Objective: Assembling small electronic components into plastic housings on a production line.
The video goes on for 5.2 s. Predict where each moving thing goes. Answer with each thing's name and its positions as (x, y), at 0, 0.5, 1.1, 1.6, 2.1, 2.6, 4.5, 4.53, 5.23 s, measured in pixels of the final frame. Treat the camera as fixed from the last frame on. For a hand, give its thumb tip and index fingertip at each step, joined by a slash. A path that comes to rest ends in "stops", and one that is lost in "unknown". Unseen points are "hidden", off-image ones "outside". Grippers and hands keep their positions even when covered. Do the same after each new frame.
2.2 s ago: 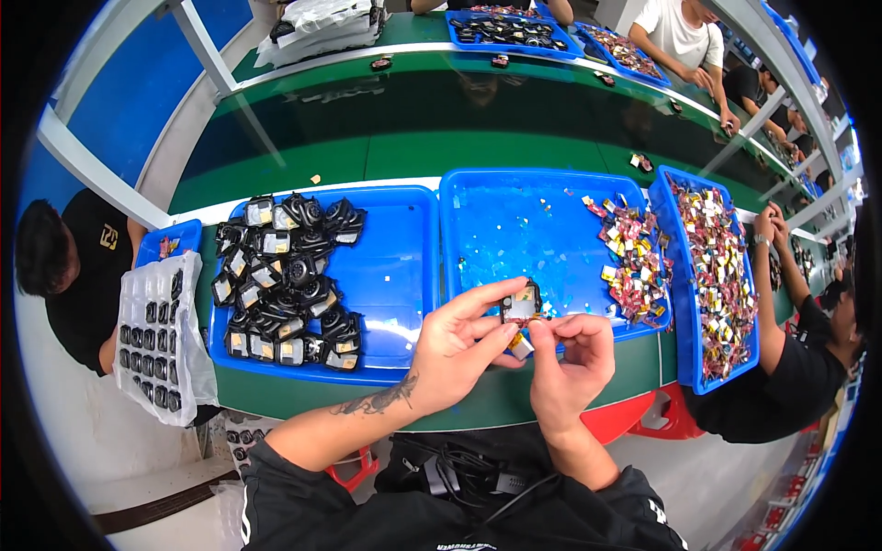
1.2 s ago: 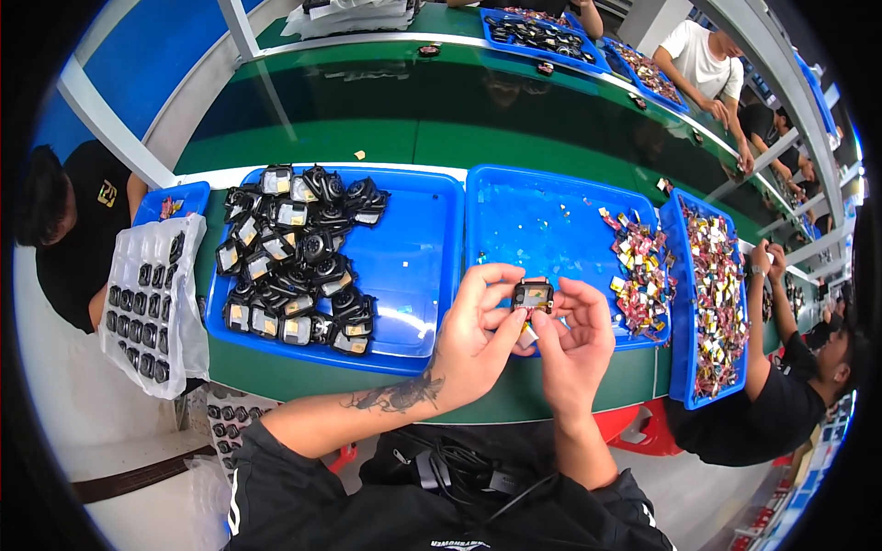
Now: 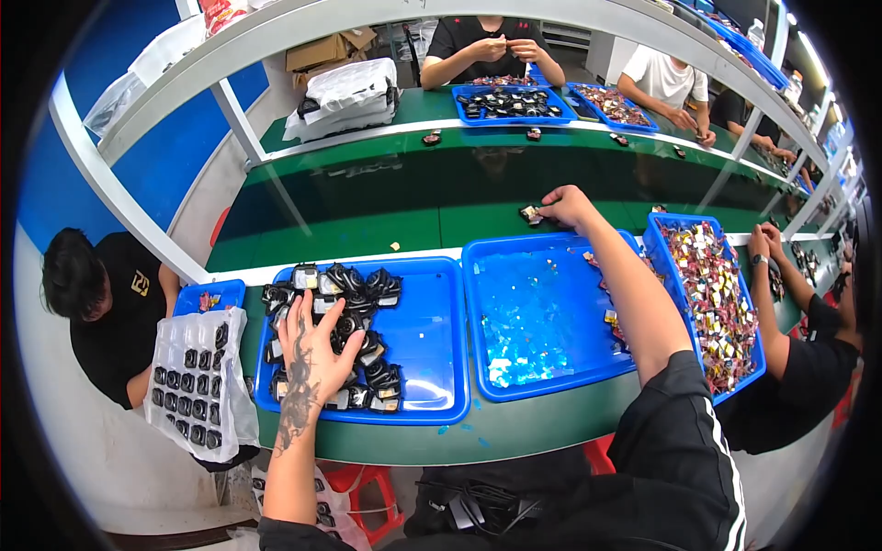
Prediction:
black housing with wired board and battery: (531, 215) (624, 221) stops
black plastic watch housing: hidden hidden hidden hidden hidden (416, 264) (511, 345) (512, 343) (527, 358)
red circuit board with battery: hidden hidden hidden hidden hidden hidden (655, 386) (655, 384) (557, 401)
handful of red circuit boards: hidden hidden hidden (698, 304) (695, 306) (712, 305) (611, 284) (611, 284) hidden
left hand: (359, 338)/(339, 303) (407, 332)/(384, 303) (425, 291)/(415, 270) (430, 301)/(425, 274) (416, 274)/(411, 267) (408, 250)/(419, 249) (513, 351)/(510, 317) (513, 350)/(511, 317) (539, 406)/(556, 389)
right hand: (538, 213)/(544, 206) (600, 204)/(602, 203) (692, 275)/(693, 243) (696, 337)/(686, 282) (697, 333)/(688, 291) (706, 324)/(707, 292) (655, 394)/(663, 381) (655, 395)/(664, 381) (564, 397)/(564, 369)

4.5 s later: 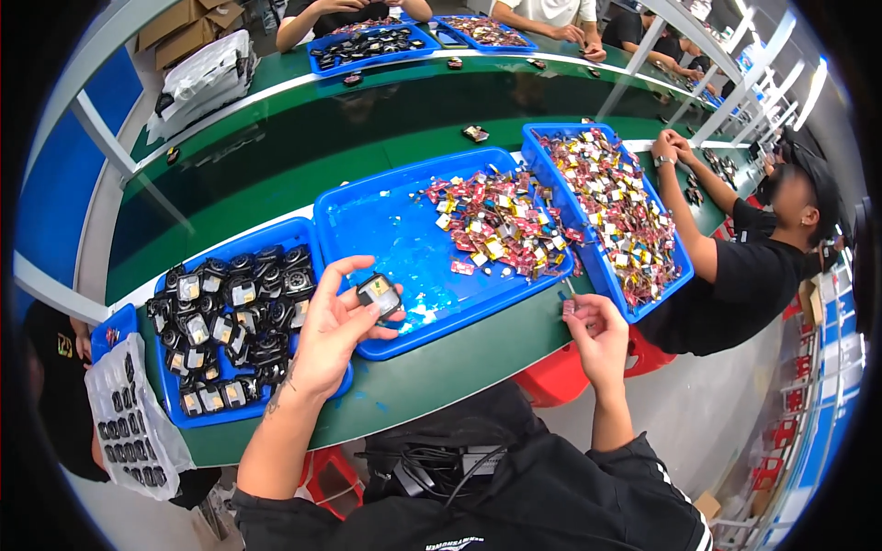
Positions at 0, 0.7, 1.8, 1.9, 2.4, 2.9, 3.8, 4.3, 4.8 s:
black plastic watch housing: (379, 295) (396, 308) (382, 303) (376, 298) (381, 298) (399, 282) (412, 292) (390, 277) (398, 291)
red circuit board with battery: (568, 306) (443, 350) (428, 321) (428, 313) (410, 298) (408, 293) (410, 315) (403, 306) (414, 314)
left hand: (380, 303)/(373, 266) (424, 360)/(437, 336) (423, 330)/(415, 319) (416, 323)/(409, 312) (391, 303)/(392, 271) (396, 300)/(398, 264) (404, 315)/(410, 277) (378, 293)/(372, 248) (402, 328)/(411, 293)
right hand: (570, 318)/(577, 300) (449, 344)/(443, 312) (420, 298)/(424, 318) (419, 278)/(410, 283) (422, 289)/(417, 280) (416, 299)/(413, 288) (412, 303)/(427, 294) (431, 329)/(436, 300) (441, 306)/(440, 288)

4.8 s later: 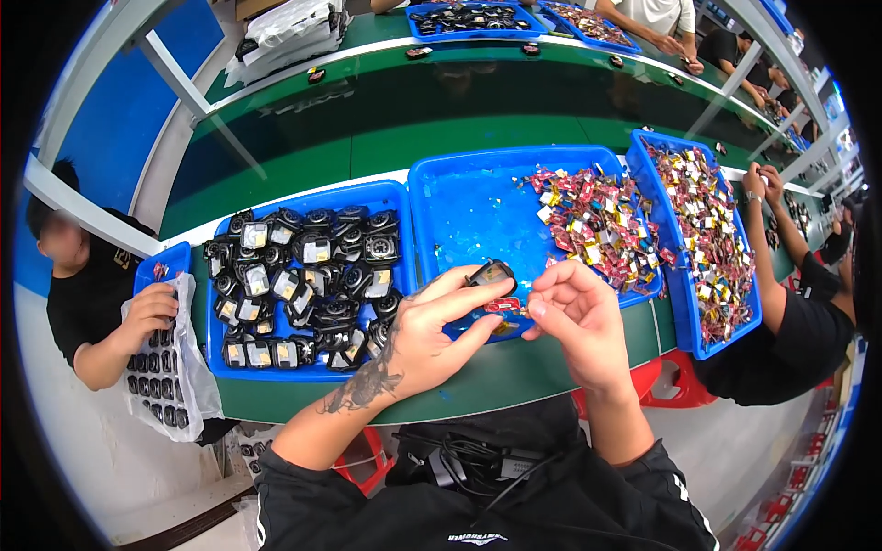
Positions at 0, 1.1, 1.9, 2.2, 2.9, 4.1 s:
black plastic watch housing: (492, 278) (490, 299) (466, 260) (455, 246) (460, 259) (471, 269)
left hand: (487, 317)/(506, 283) (480, 321)/(481, 267) (455, 277)/(457, 233) (441, 258)/(449, 223) (451, 265)/(460, 231) (510, 323)/(510, 291)
right hand: (535, 304)/(536, 284) (491, 325)/(493, 310) unknown

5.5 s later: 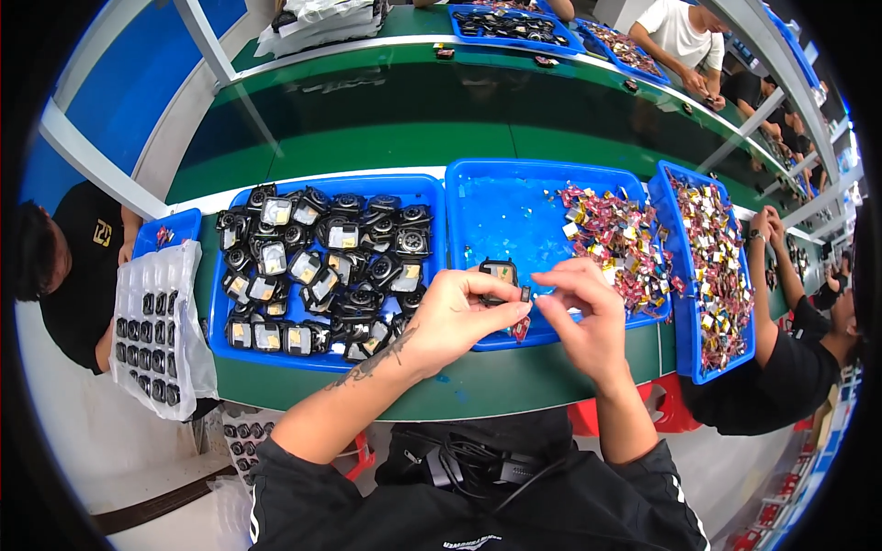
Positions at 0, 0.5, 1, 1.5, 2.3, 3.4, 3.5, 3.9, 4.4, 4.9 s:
black plastic watch housing: (498, 275) (518, 269) (527, 270) (530, 272) (520, 264) (524, 301) (525, 293) (532, 291) (503, 271) (515, 136)
red circuit board with battery: (521, 324) (522, 294) (522, 305) (526, 310) (530, 305) (538, 317) (538, 315) (537, 311) (503, 291) (508, 135)
left hand: (521, 310)/(525, 303) (509, 288)/(517, 243) (514, 300)/(526, 258) (515, 301)/(525, 256) (504, 282)/(506, 232) (522, 324)/(533, 312) (523, 321)/(536, 302) (524, 319)/(539, 285) (505, 291)/(504, 232) (413, 270)/(420, 234)
right hand: (543, 301)/(538, 278) (535, 296)/(539, 285) (527, 288)/(531, 279) (525, 293)/(531, 286) (528, 322)/(547, 291) (545, 319)/(552, 303) (540, 315)/(552, 296) (537, 308)/(560, 281) (526, 278)/(534, 241) (517, 139)/(532, 123)

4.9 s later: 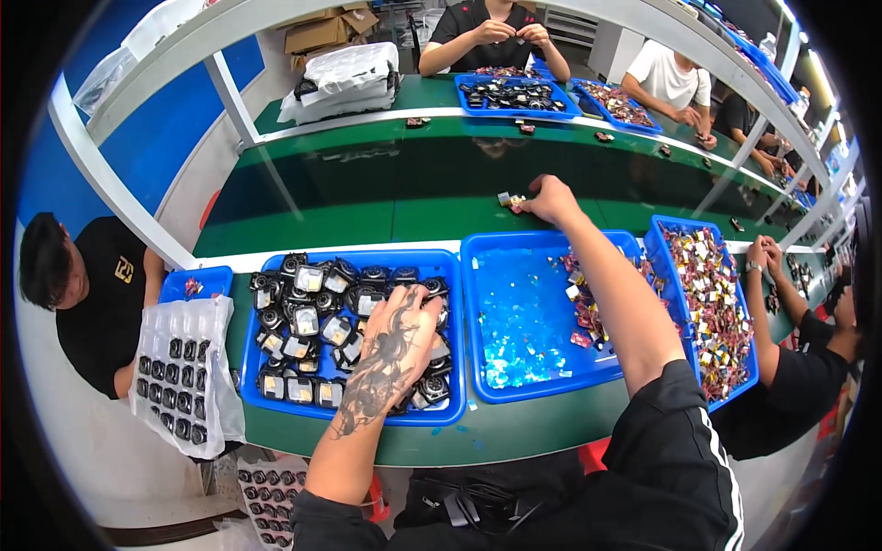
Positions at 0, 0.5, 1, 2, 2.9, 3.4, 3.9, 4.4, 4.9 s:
black plastic watch housing: (520, 204) (631, 210) stops
red circuit board with battery: (513, 204) (626, 208) stops
black plastic watch housing: hidden (442, 288) (485, 337) (503, 342) (489, 328) (531, 339) (543, 341) (546, 346) (538, 341)
red circuit board with battery: hidden hidden (577, 341) (534, 356) (536, 391) (540, 362) (542, 369) stops
left hand: (431, 332)/(437, 300) (439, 316)/(442, 305) (494, 315)/(491, 302) (517, 363)/(519, 351) (451, 317)/(445, 306) (522, 357)/(524, 320) (525, 369)/(531, 330) (522, 371)/(532, 336) (480, 363)/(496, 343)
right hand: (521, 206)/(535, 189) (568, 266)/(567, 254) (581, 321)/(588, 311) (535, 335)/(532, 335) (492, 364)/(483, 357) (543, 352)/(541, 338) (541, 361)/(544, 355) (539, 362)/(561, 353) (516, 384)/(517, 366)

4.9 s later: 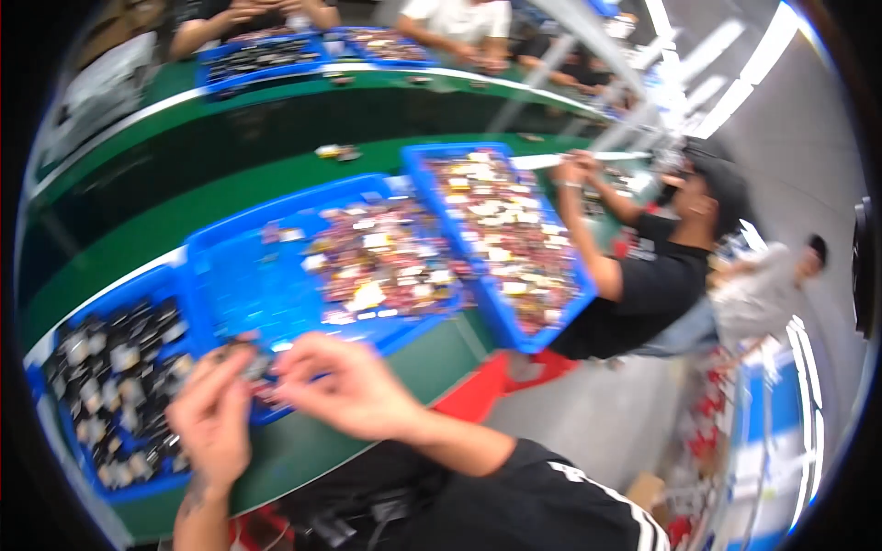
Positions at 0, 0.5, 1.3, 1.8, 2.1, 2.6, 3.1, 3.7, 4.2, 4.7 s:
black plastic watch housing: (248, 358) (269, 339) (231, 361) (198, 362) (157, 377) (222, 173) (159, 214) stops
red circuit board with battery: (265, 391) (285, 370) (231, 381) (200, 378) (157, 390) (212, 174) (147, 218) stops
black plastic watch housing: hidden hidden hidden hidden hidden hidden (214, 334) (228, 329) (212, 321) (234, 326)
red circuit board with battery: (273, 233) (273, 233) (273, 233) (273, 233) (273, 233) (273, 233) (282, 234) (293, 236) (292, 232) (279, 346)
left hand: (238, 382)/(246, 354) (249, 377)/(256, 348) (306, 387)/(315, 355) (298, 375)/(297, 333) (291, 370)/(254, 302) (223, 364)/(198, 343) (205, 311)/(201, 299) (224, 315)/(228, 304) (228, 317)/(221, 285) (276, 350)/(267, 328)
right hand: (284, 394)/(279, 373) (293, 392)/(290, 377) (314, 371)/(313, 344) (312, 355)/(321, 334) (306, 358)/(307, 320) (261, 179)/(274, 157) (293, 243)/(290, 230) (322, 236)/(317, 231) (304, 225)/(312, 221) (274, 333)/(270, 331)

